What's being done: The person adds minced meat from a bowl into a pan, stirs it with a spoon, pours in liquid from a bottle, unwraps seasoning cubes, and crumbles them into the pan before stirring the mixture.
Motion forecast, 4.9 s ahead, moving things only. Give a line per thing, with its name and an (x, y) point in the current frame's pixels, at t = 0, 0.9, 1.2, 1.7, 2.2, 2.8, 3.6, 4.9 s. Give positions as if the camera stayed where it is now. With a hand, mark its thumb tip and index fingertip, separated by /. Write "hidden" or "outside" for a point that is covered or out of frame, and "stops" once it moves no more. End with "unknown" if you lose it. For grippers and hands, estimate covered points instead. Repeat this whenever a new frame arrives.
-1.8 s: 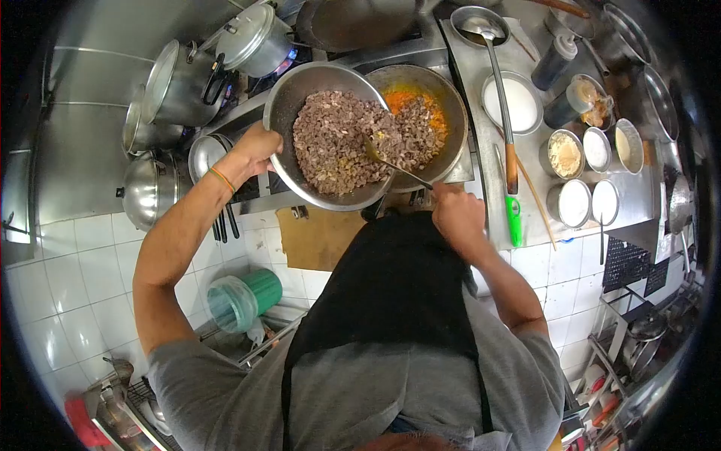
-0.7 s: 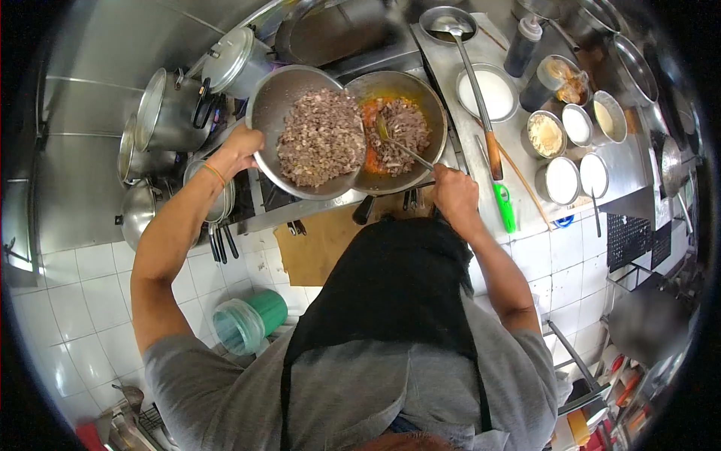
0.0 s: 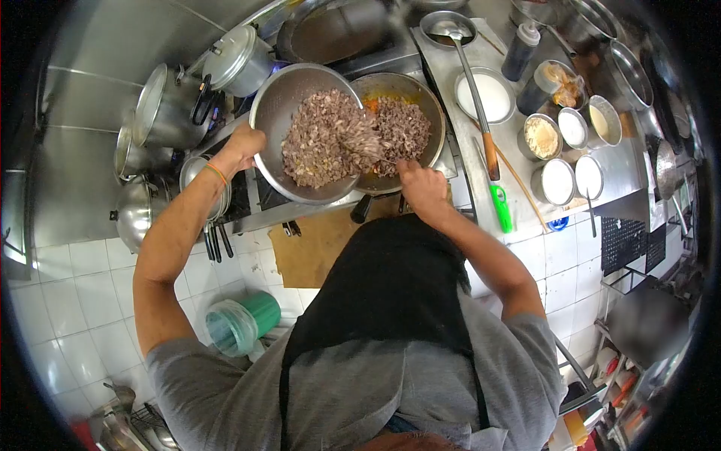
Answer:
steel colander bowl: (309, 133) (308, 127) (301, 127) (307, 134) (302, 130) (297, 133) (292, 131) (292, 135)
long metal spoon: (381, 158) (352, 168) (382, 157) (348, 155) (371, 161) (358, 146) (358, 166) (371, 146)
left hand: (265, 141)/(272, 125) (271, 131)/(275, 116) (262, 132)/(268, 115) (264, 144)/(266, 134) (264, 136)/(270, 122) (257, 141)/(260, 136) (252, 139)/(257, 125) (250, 136)/(257, 124)
right hand: (408, 175)/(408, 169) (389, 189)/(388, 187) (420, 185)/(418, 180) (386, 179)/(383, 170) (410, 193)/(408, 184) (393, 174)/(389, 165) (386, 185)/(380, 177) (399, 180)/(396, 168)

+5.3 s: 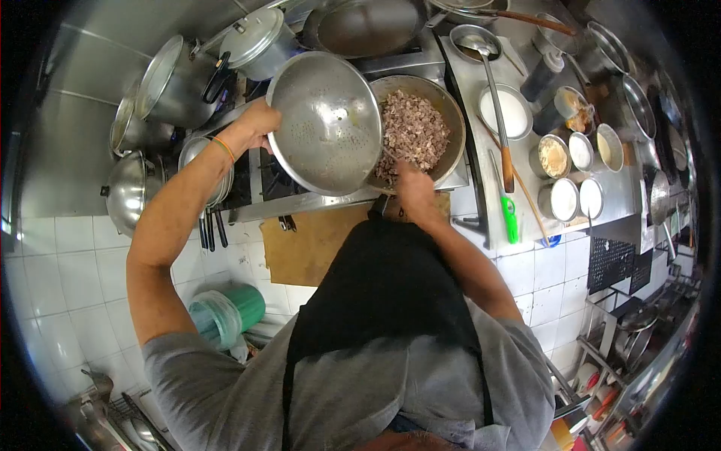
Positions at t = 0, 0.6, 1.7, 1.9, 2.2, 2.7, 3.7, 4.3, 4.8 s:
steel colander bowl: (324, 123) (319, 121) (285, 133) (269, 162) (260, 181) (259, 184) (636, 358) (676, 320) hidden
long metal spoon: (388, 153) hidden (455, 160) (452, 174) (426, 167) (437, 170) hidden hidden hidden
left hand: (279, 123)/(286, 112) (277, 123)/(286, 106) (230, 164)/(234, 152) (214, 202)/(215, 200) (225, 228)/(224, 222) (231, 246)/(230, 240) (603, 315)/(607, 300) (651, 302)/(649, 295) (668, 299)/(666, 297)
right hand: (405, 177)/(401, 165) (425, 188)/(420, 175) (484, 195)/(485, 191) (478, 207)/(477, 191) (444, 194)/(445, 185) (444, 198)/(449, 186) (584, 362)/(582, 348) (617, 347)/(614, 344) (619, 353)/(616, 354)

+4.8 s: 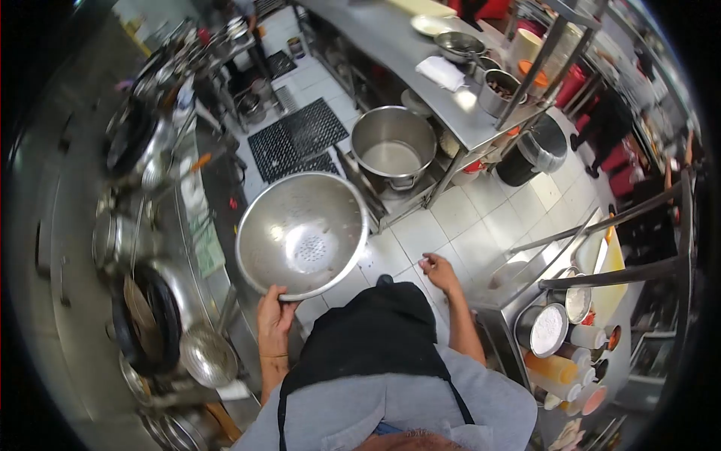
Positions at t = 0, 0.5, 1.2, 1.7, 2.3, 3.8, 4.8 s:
steel colander bowl: (302, 236) (335, 61) (436, 19) stops
left hand: (282, 287)/(285, 279) (301, 79)/(303, 80) (422, 17)/(423, 21) (405, 52)/(404, 49) (411, 312)/(425, 315) outside outside
right hand: (420, 264)/(424, 255) (453, 142)/(460, 126) (453, 144)/(458, 129) (444, 143)/(455, 137) (397, 367)/(405, 367) outside outside

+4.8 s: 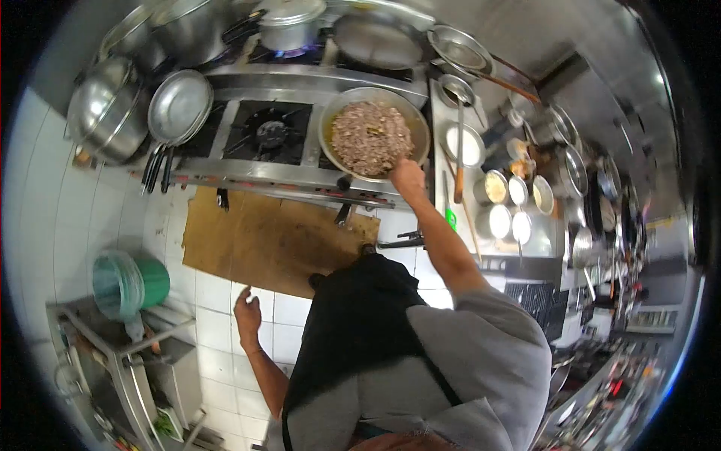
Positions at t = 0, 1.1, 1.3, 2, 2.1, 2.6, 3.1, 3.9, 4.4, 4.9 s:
long metal spoon: (384, 145) (398, 163) (392, 168) (537, 319) (543, 338) (553, 355) (577, 341) (618, 313) (631, 308) (635, 303)
frying pan with black handle: (374, 133) (380, 134) (380, 135) (438, 167) (438, 167) hidden hidden hidden hidden hidden
left hand: (253, 300)/(248, 290) (352, 182)/(347, 174) (351, 182)/(345, 171) (492, 262)/(492, 248) (517, 278)/(517, 267) (575, 291)/(575, 288) (602, 276)/(601, 275) (616, 277)/(613, 275) (608, 286)/(602, 289) (608, 280)/(603, 283)
right hand: (398, 171)/(401, 170) (401, 208)/(403, 208) (403, 213)/(401, 217) (527, 336)/(524, 333) (531, 354)/(529, 353) (544, 364)/(542, 367) (571, 347)/(569, 350) (615, 319)/(613, 321) (628, 313)/(627, 316) (633, 307)/(632, 309)

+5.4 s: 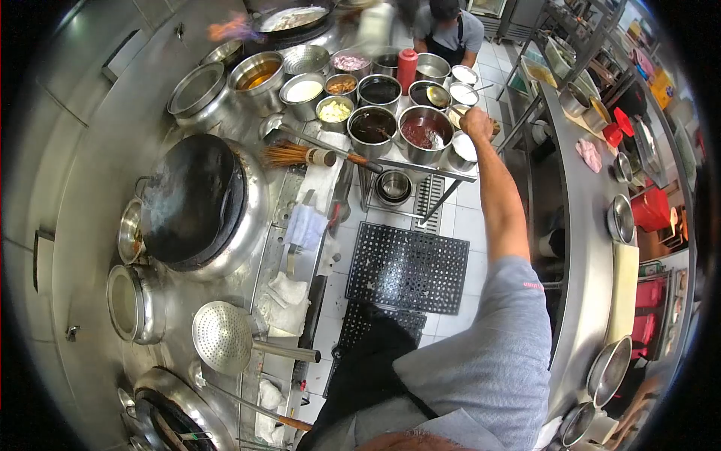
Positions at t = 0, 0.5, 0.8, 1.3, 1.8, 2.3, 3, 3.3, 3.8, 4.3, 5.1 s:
long metal spoon: (451, 106) (448, 107) (450, 105) (438, 94) (334, 146) (231, 371) outside outside outside outside outside
left hand: (292, 416)/(301, 415) (299, 413)/(306, 413) (305, 418)/(312, 418) (329, 425)/(334, 429) (357, 420)/(356, 421) (353, 444)/(357, 443) outside outside outside outside outside
right hand: (466, 119)/(471, 117) (465, 119)/(470, 117) (468, 119)/(471, 119) (470, 115)/(477, 117) (389, 145)/(382, 122) (243, 362)/(229, 357) outside outside outside outside outside

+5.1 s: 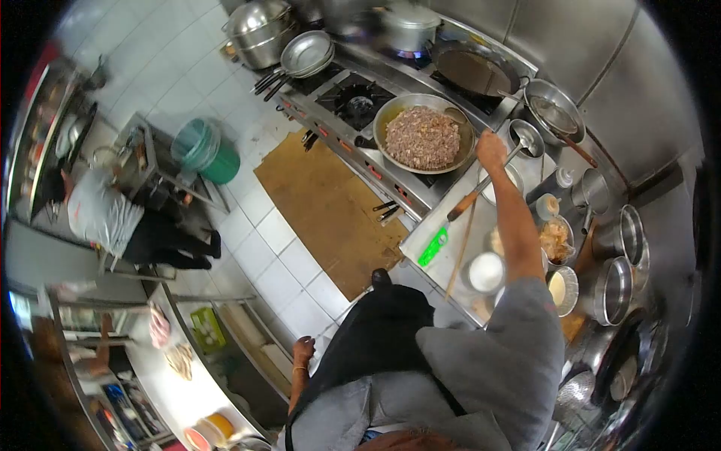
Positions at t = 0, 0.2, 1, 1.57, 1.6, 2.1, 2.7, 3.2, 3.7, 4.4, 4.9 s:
long metal spoon: (469, 127) (474, 120) (447, 140) (422, 148) (423, 153) (429, 144) (437, 142) (434, 132) (437, 146) (412, 136) (409, 136)
left hand: (313, 339)/(308, 337) (310, 281)/(308, 279) (374, 146)/(376, 154) stops
right hand: (484, 140)/(487, 138) (486, 138)/(490, 134) (446, 155)/(451, 149) (424, 170)/(429, 158) (427, 170)/(431, 159) (437, 167)/(439, 160) (435, 167)/(437, 164) (436, 163)/(440, 152) (436, 168)/(440, 156) (419, 165)/(423, 152) (422, 161)/(419, 148)

